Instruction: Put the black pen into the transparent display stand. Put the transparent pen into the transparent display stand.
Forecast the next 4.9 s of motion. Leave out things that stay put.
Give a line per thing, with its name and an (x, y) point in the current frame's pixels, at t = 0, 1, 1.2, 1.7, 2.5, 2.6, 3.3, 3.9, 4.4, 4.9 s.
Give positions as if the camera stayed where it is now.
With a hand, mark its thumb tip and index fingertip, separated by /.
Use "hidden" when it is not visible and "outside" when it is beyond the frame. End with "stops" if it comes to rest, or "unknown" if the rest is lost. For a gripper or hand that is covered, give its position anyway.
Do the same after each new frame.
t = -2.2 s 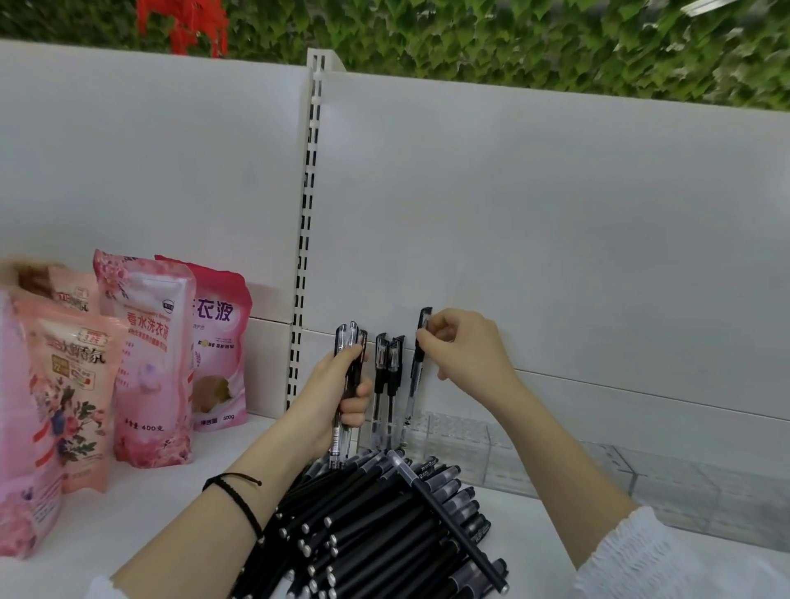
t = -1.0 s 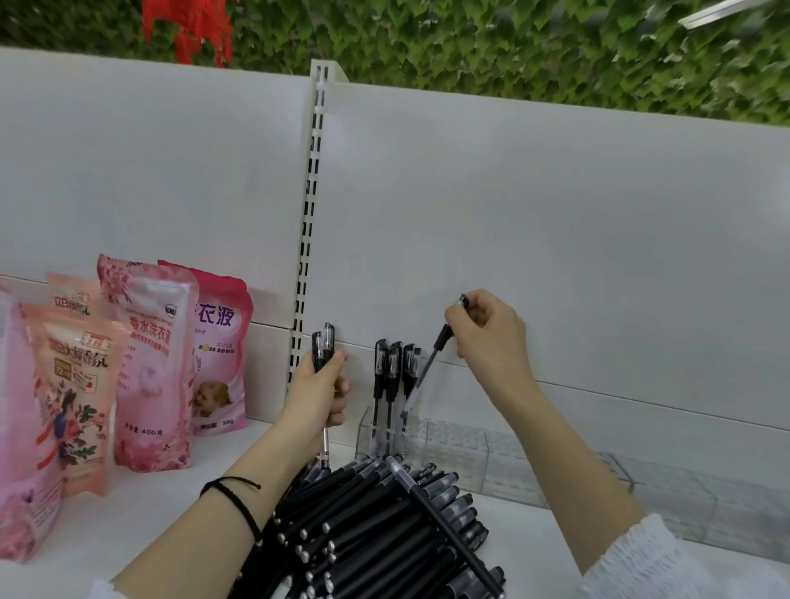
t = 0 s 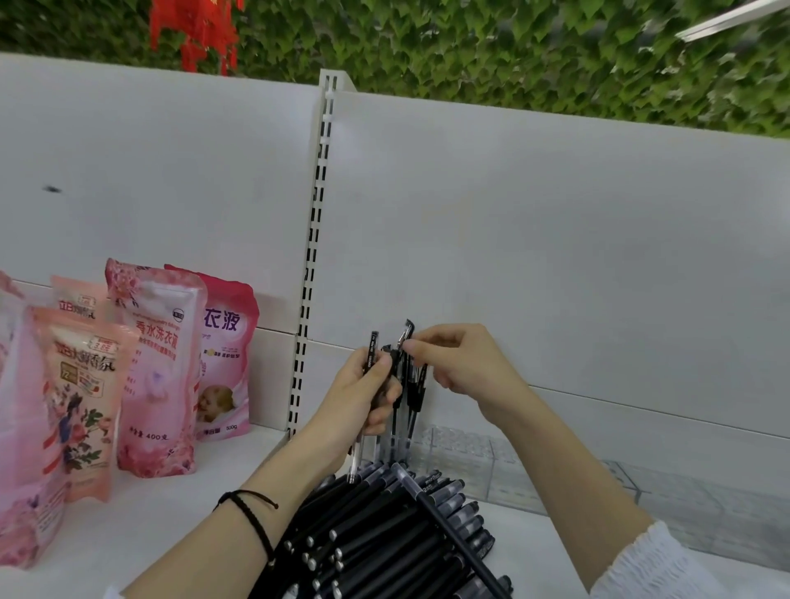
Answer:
black-capped clear gel pen: (388, 374) (435, 377) (431, 402) (427, 407) (427, 407) (427, 407) hidden hidden hidden hidden
black-capped clear gel pen: (363, 405) (348, 398) (352, 391) (391, 388) (443, 382) (435, 398) hidden hidden hidden hidden
left hand: (391, 352)/(392, 367) (352, 360)/(364, 367) (353, 349)/(376, 352) (398, 364)/(397, 378) (366, 401)/(347, 397) (366, 402)/(347, 398) (474, 456)/(457, 419) outside outside outside
right hand: (403, 339)/(405, 346) (431, 342)/(441, 350) (422, 372)/(444, 386) (405, 335)/(410, 352) (451, 343)/(455, 356) (439, 366)/(449, 382) (583, 485)/(575, 443) outside outside outside

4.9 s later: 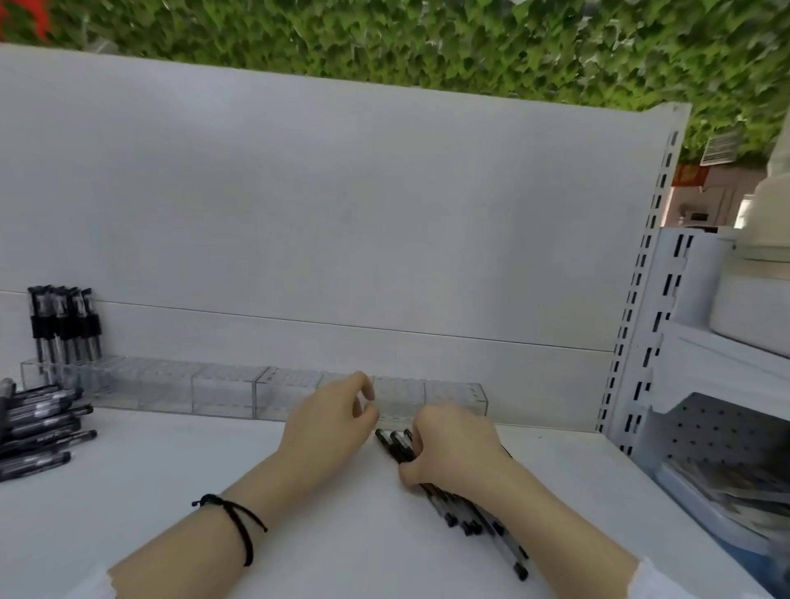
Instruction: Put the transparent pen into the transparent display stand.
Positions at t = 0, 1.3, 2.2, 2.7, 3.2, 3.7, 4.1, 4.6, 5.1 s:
bunch of clear gel pens: (459, 497) (429, 445) (361, 437) (357, 435) (386, 439) (390, 464) (404, 464) (369, 463) (378, 467)
left hand: (371, 397)/(372, 393) (356, 359)/(375, 376) (364, 374)/(375, 383) (365, 374)/(378, 385) (374, 384)/(395, 389) (398, 410)/(413, 417) (407, 406)/(425, 427) (396, 381)/(396, 407) (401, 401)/(399, 418)
right hand: (409, 463)/(423, 449) (394, 418)/(407, 407) (407, 481)/(416, 455) (406, 474)/(414, 461) (401, 413)/(402, 417) (413, 380)/(417, 385) (409, 386)/(425, 405) (421, 477)/(449, 466) (414, 420)/(434, 426)

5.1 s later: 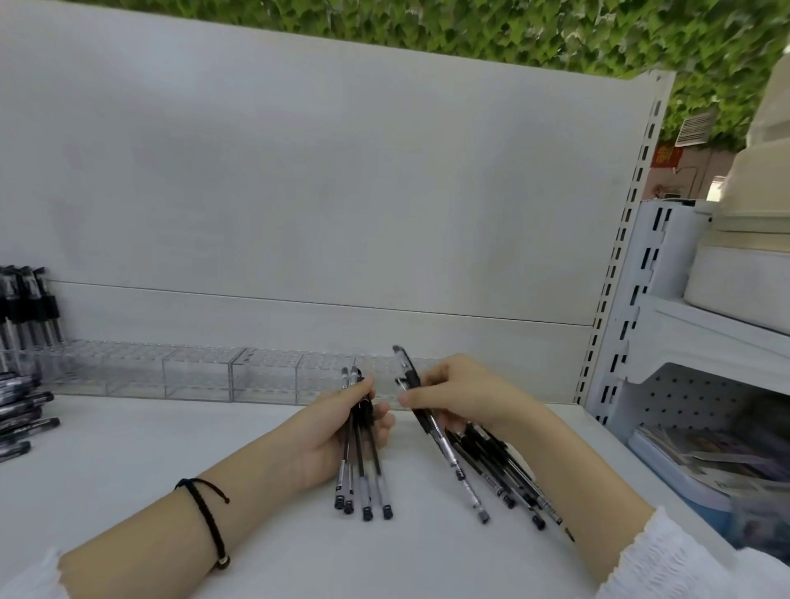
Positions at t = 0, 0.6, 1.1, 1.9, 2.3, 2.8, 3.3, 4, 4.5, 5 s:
bunch of clear gel pens: (360, 445) (378, 452) (357, 452) (357, 440) (359, 447) (376, 447) (362, 439) stops
left hand: (383, 379)/(381, 395) (396, 375)/(419, 403) (385, 367)/(384, 404) (389, 390)/(389, 395) (388, 381)/(388, 399) (397, 380)/(422, 407) (389, 364)/(399, 389) (401, 393)/(398, 400) (395, 398)/(390, 401) (394, 387)/(398, 403)
right hand: (396, 397)/(417, 403) (379, 374)/(395, 395) (433, 394)/(462, 411) (433, 439)/(457, 424) (402, 382)/(427, 395) (387, 372)/(403, 394) (445, 379)/(469, 386) (410, 428)/(423, 428) (419, 450)/(446, 428) (401, 372)/(411, 385)

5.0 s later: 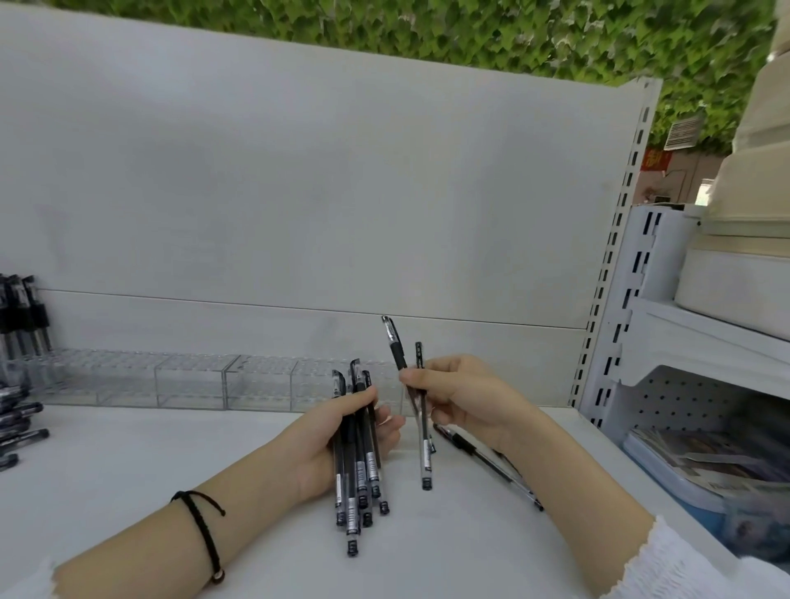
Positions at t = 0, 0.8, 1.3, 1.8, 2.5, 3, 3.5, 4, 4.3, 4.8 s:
bunch of clear gel pens: (357, 451) (374, 454) (375, 436) (394, 405) (386, 400) (367, 408) (372, 422) (371, 419) (369, 413) (384, 415)
left hand: (389, 393)/(393, 409) (399, 403)/(416, 412) (417, 393)/(422, 391) (433, 386)/(421, 355) (424, 392)/(411, 364) (405, 383)/(402, 382) (408, 394)/(404, 401) (409, 384)/(403, 402) (410, 381)/(418, 386) (428, 400)/(418, 394)
right hand: (397, 378)/(407, 391) (381, 376)/(409, 411) (398, 345)/(403, 356) (415, 345)/(419, 333) (413, 352)/(412, 362) (446, 403)/(475, 410) (455, 460)/(477, 448) (445, 447)/(451, 433) (423, 369)/(424, 370) (407, 361)/(412, 361)

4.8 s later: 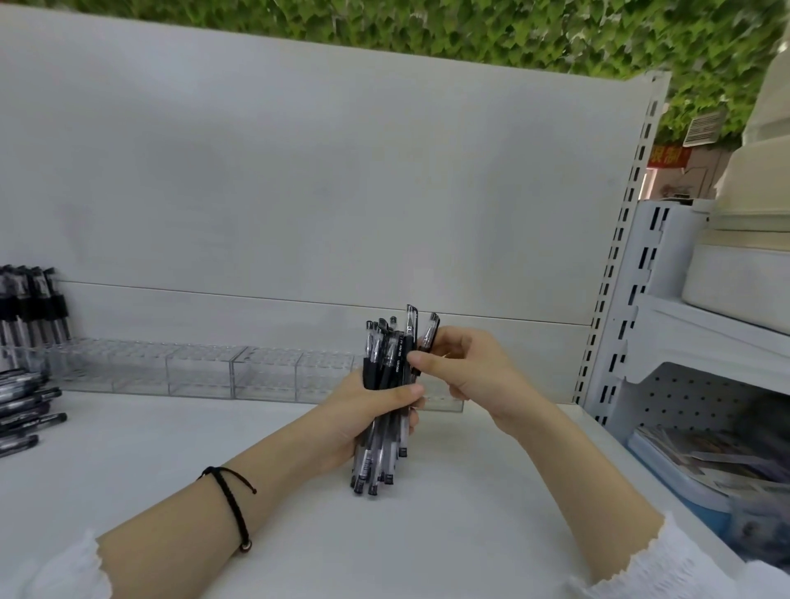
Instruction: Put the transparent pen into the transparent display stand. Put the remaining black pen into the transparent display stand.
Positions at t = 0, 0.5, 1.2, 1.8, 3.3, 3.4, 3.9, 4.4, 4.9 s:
bunch of clear gel pens: (384, 405) (383, 392) (268, 360) (13, 328) outside outside outside outside outside
black-capped clear gel pen: hidden hidden hidden hidden (47, 289) (47, 284) (61, 309) (43, 313) (42, 315)
black-capped clear gel pen: hidden hidden hidden hidden hidden hidden hidden outside (23, 266)
left hand: (427, 391)/(417, 385) (414, 396)/(410, 376) (285, 368)/(282, 343) (46, 329)/(52, 309) outside outside outside outside outside
right hand: (407, 353)/(412, 353) (404, 352)/(426, 378) (350, 374)/(351, 353) (83, 325)/(107, 306) (66, 271)/(68, 278) (70, 267)/(68, 273) (71, 287)/(84, 299) (58, 278)/(85, 305) (33, 242)/(27, 246)

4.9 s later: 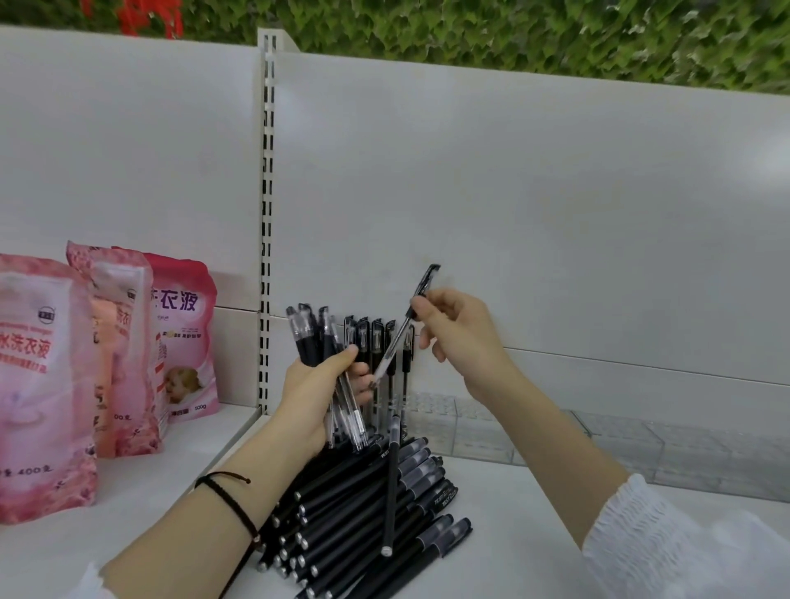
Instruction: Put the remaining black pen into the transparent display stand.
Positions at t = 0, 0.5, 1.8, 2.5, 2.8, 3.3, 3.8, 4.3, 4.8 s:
bunch of clear gel pens: (332, 377) (324, 373) (342, 379) (344, 372) (361, 380) (352, 378) (343, 370) (347, 370) (352, 378)
black-capped clear gel pen: (406, 324) (397, 367) hidden hidden hidden hidden hidden hidden hidden
black-capped clear gel pen: hidden hidden (427, 325) (407, 373) (408, 374) hidden hidden hidden hidden
black-capped clear gel pen: hidden hidden hidden hidden hidden (413, 340) (424, 343) (405, 372) hidden
black-capped clear gel pen: hidden hidden hidden hidden hidden hidden hidden (372, 347) (428, 327)
left hand: (357, 347)/(358, 354) (353, 346)/(356, 355) (373, 343)/(370, 355) (377, 350)/(372, 357) (398, 361)/(391, 360) (384, 351)/(389, 353) (376, 351)/(383, 345) (381, 347)/(381, 347) (384, 355)/(385, 359)
right hand: (415, 298)/(414, 303) (390, 349)/(397, 355) (445, 285)/(443, 303) (395, 349)/(406, 348) (413, 309)/(423, 333) (428, 295)/(428, 301) (430, 303)/(432, 306) (398, 334)/(411, 349) (450, 284)/(450, 291)

